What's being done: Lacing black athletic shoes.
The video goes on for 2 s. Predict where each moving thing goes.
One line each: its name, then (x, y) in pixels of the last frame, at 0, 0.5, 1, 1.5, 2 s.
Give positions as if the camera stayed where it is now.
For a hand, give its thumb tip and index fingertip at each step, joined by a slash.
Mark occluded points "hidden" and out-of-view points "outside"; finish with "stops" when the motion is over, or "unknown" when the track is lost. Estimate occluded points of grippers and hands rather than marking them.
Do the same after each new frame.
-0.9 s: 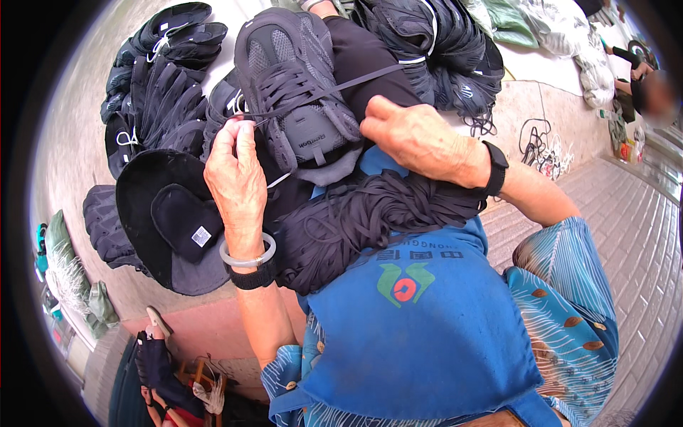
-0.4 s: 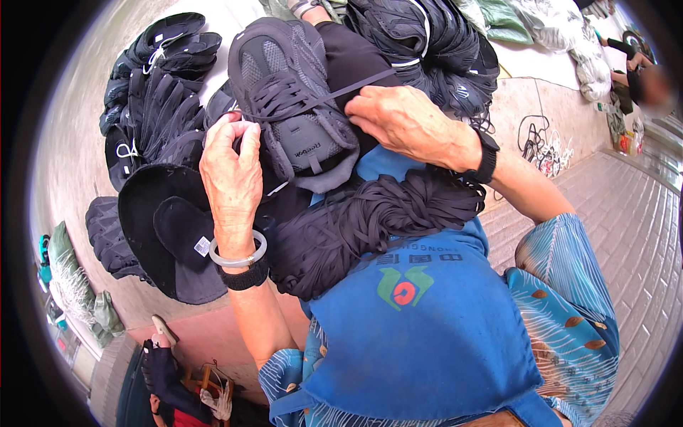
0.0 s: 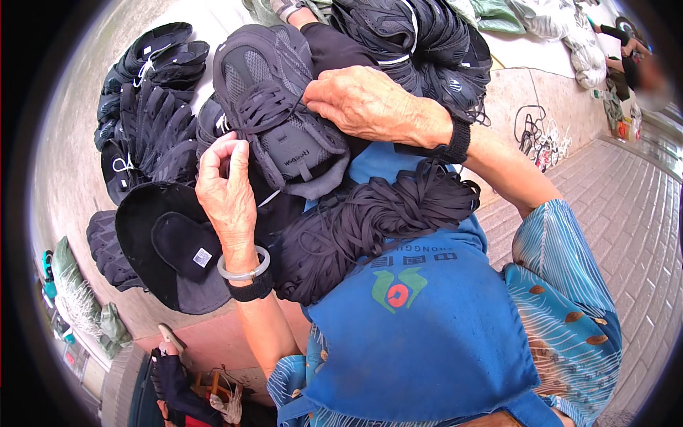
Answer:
left hand: (243, 142)/(241, 140) (271, 154)/(239, 139) (240, 156)/(239, 133) (262, 139)/(260, 135) (315, 202)/(309, 197)
right hand: (311, 105)/(320, 100) (307, 116)/(319, 101) (314, 117)/(318, 106) (311, 127)/(303, 114) (350, 236)/(346, 222)

